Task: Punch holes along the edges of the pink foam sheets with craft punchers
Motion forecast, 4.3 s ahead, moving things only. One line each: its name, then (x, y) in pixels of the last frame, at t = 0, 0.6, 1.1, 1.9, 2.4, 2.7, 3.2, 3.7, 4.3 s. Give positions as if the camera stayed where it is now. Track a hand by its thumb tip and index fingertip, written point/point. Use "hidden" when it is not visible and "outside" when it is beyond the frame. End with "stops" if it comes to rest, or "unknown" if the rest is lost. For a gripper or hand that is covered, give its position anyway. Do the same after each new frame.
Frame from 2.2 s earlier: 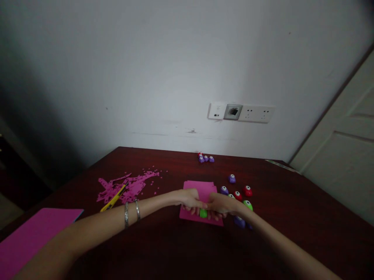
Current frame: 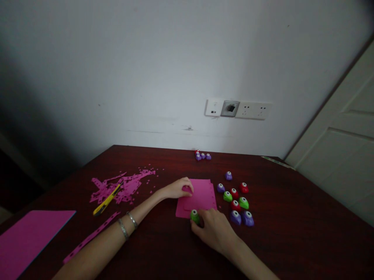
green craft punch: (195, 216) (251, 188) (249, 196) stops
purple craft punch: (198, 158) (198, 158) (198, 158) (198, 158) (198, 158) (198, 158) (198, 156) (197, 156) (191, 172)
left hand: (192, 196)/(193, 194) (192, 196)/(193, 194) (192, 196)/(193, 194) (192, 196)/(193, 194) (190, 180)/(192, 175) (194, 161)/(191, 158) (200, 159)/(195, 157) (198, 158)/(195, 159) (188, 175)/(189, 170)
right hand: (195, 220)/(199, 225) (246, 188)/(252, 197) (247, 196)/(252, 203) (213, 206)/(212, 212) (214, 207)/(214, 214) (212, 207)/(212, 214) (213, 207)/(211, 211) stops

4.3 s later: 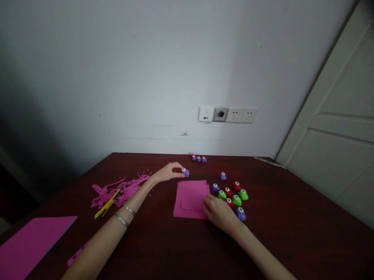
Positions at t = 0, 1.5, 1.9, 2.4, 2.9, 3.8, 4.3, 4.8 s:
purple craft punch: (185, 172) (195, 201) (195, 202) (195, 204) (197, 199) (201, 202) stops
small pink punched sheet: (195, 197) (195, 197) (195, 197) (195, 196) (193, 193) (194, 186) stops
left hand: (184, 176)/(185, 172) (183, 188)/(185, 181) (185, 182)/(189, 181) (186, 183)/(188, 182) (185, 181)/(186, 180) (183, 176)/(183, 178) stops
right hand: (206, 204)/(207, 208) (198, 207)/(202, 210) (199, 209)/(201, 211) (198, 210)/(200, 211) (200, 205)/(200, 206) stops

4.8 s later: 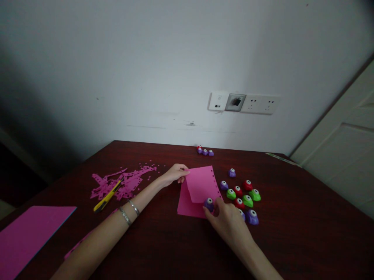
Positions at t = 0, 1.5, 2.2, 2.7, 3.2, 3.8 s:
purple craft punch: (209, 205) (202, 209) stops
small pink punched sheet: (203, 184) (203, 195) stops
left hand: (191, 172)/(190, 174) (192, 202)/(201, 185) (192, 201)/(202, 185) (192, 201)/(202, 185) (194, 193)/(203, 187) (200, 184)/(193, 192)
right hand: (208, 206)/(213, 210) (206, 217)/(207, 219) (205, 214)/(207, 218) (205, 214)/(206, 219) (205, 214)/(208, 216) (201, 197)/(213, 211)

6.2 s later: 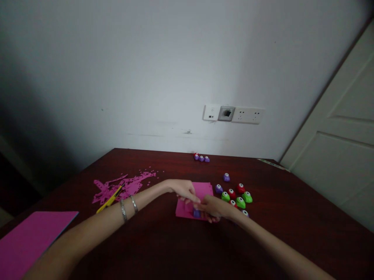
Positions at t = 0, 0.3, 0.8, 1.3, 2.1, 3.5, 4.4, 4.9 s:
purple craft punch: (197, 212) (197, 212) (196, 212) (197, 211) (232, 183) (225, 180) stops
left hand: (201, 203)/(191, 205) (193, 198)/(194, 195) (193, 203)/(194, 196) (193, 203)/(194, 196) (194, 204)/(194, 196) (194, 205)/(194, 196) (194, 201)/(195, 195) (193, 162)/(191, 159)

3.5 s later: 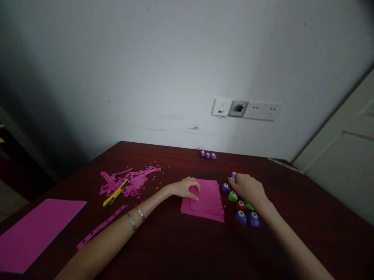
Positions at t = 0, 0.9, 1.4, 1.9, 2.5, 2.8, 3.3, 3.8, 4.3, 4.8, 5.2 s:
purple craft punch: (203, 154) (203, 154) (203, 154) (203, 153) (203, 152) (201, 150) (199, 167) (199, 186) (204, 196) (208, 199) (208, 199)
left hand: (199, 202)/(199, 194) (199, 199)/(200, 193) (198, 158)/(197, 156) (204, 155)/(201, 153) (205, 154)/(202, 154) (202, 152)/(199, 151) (197, 171)/(197, 165) (197, 191)/(199, 184) (202, 202)/(205, 196) (189, 178)/(188, 176) (194, 186)/(191, 179)
right hand: (229, 179)/(235, 184) (228, 213)/(210, 206) (228, 216)/(210, 207) (227, 217)/(210, 208) (226, 214)/(211, 208) (224, 211)/(211, 208) (220, 207)/(213, 208) (216, 198)/(213, 195) (203, 204)/(205, 203) (208, 204)/(210, 208) (209, 203)/(212, 206)

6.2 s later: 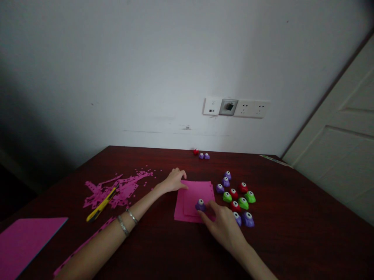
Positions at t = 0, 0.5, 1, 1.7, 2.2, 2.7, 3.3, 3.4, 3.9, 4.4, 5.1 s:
small pink punched sheet: (199, 198) (199, 198) (199, 198) (198, 198) (198, 198) (198, 196) (196, 183) (197, 182) (199, 182) (200, 184) (202, 191)
left hand: (188, 189)/(186, 180) (188, 189)/(184, 181) (188, 189)/(185, 182) (188, 189)/(188, 183) (187, 190)/(189, 182) (188, 184)/(187, 185) (185, 173)/(183, 174) (185, 172)/(182, 173) (185, 173)/(184, 175) (187, 175)/(185, 176) (189, 181)/(187, 182)

